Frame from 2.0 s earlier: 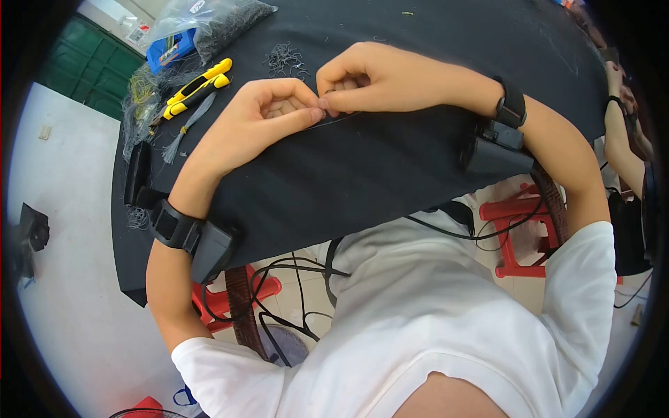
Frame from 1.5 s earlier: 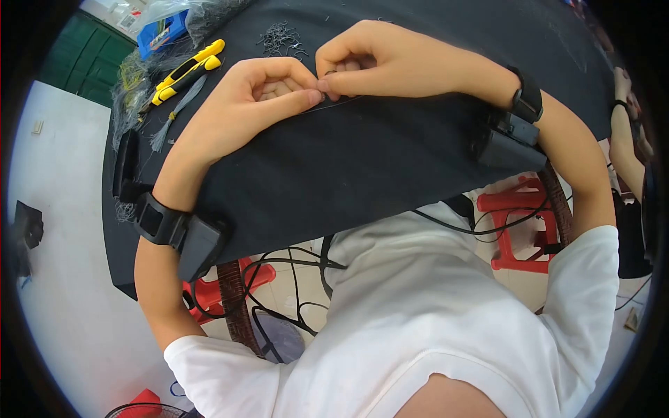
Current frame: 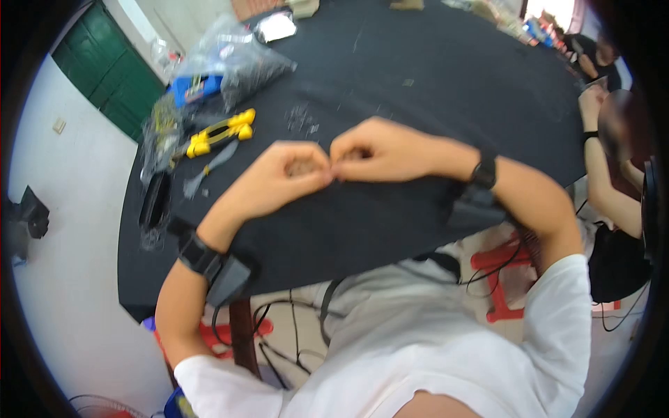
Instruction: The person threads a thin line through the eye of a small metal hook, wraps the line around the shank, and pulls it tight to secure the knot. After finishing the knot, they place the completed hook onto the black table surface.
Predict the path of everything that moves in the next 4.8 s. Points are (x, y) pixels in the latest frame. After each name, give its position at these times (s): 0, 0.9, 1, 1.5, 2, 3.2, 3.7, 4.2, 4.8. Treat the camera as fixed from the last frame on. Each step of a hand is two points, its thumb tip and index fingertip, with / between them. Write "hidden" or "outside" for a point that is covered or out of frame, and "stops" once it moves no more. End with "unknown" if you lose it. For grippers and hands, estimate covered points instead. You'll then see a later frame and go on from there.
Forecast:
small metal fishing hook: hidden hidden hidden hidden (324, 141) (314, 118) (320, 132) (323, 149) (325, 165)
thin gray fishing line: hidden (344, 186) (340, 185) (345, 185) (342, 183) (319, 210) (324, 205) (322, 208) (340, 202)
left hand: (332, 177)/(329, 182) (322, 157)/(325, 159) (319, 152)/(322, 155) (320, 146)/(324, 148) (317, 142)/(319, 146) (292, 116)/(312, 116) (293, 125)/(308, 125) (299, 134)/(311, 145) (300, 149)/(313, 155)
right hand: (337, 173)/(344, 174) (336, 149)/(340, 162) (336, 146)/(338, 159) (335, 144)/(331, 157) (335, 147)/(331, 157) (328, 165)/(321, 159) (329, 163)/(330, 159) (325, 193)/(313, 180) (326, 163)/(317, 162)

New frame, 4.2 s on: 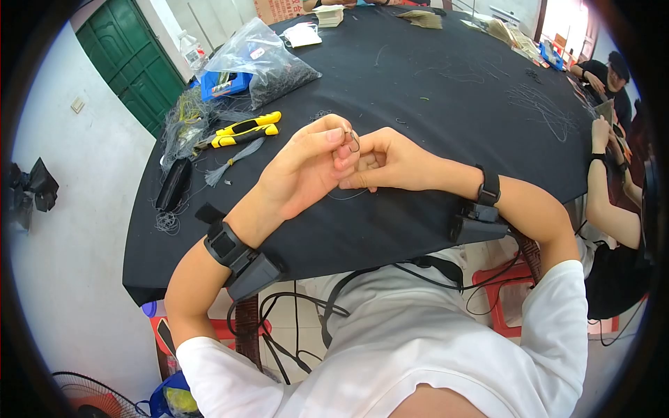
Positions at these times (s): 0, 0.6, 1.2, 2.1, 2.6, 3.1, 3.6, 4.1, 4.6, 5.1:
small metal fishing hook: (353, 143) (354, 156) (356, 172) (342, 143) (345, 147) (344, 147) (336, 129) (347, 139) (372, 179) (353, 142)
thin gray fishing line: (345, 198) (361, 193) (337, 202) (298, 226) (297, 226) (298, 224) (302, 210) (311, 216) (384, 125) (366, 151)
left hand: (335, 128)/(343, 140) (335, 141)/(344, 147) (337, 157)/(346, 163) (328, 137)/(338, 140) (331, 139)/(340, 144) (331, 142)/(336, 149) (324, 125)/(332, 129) (334, 132)/(342, 133) (365, 173)/(368, 174) (343, 145)/(344, 137)
right hand: (347, 186)/(336, 175) (350, 160)/(341, 159) (351, 173)/(345, 167) (448, 142)/(432, 143) unknown

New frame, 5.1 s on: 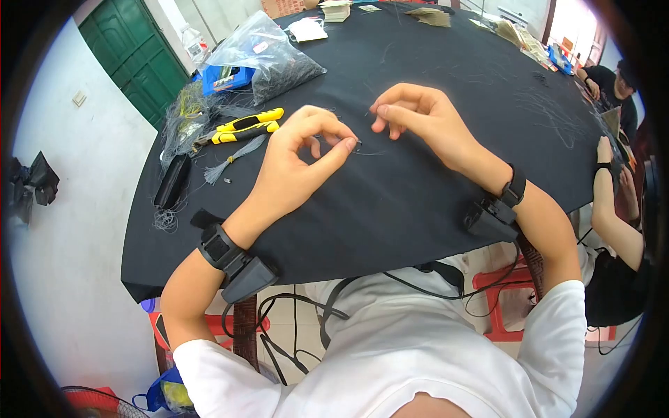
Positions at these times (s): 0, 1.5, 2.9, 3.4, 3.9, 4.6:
thin gray fishing line: (372, 154) (367, 166) (374, 162) (357, 149) (370, 157) (371, 157)
left hand: (348, 146)/(349, 138) (344, 142)/(345, 139) (356, 150)/(357, 146) (345, 135)/(349, 132) (362, 150)/(362, 148) (357, 148)/(361, 143)
right hand: (384, 109)/(373, 112) (368, 143)/(369, 148) (368, 153)/(371, 157) (363, 167)/(372, 167) (377, 144)/(380, 141) (369, 162)/(378, 162)

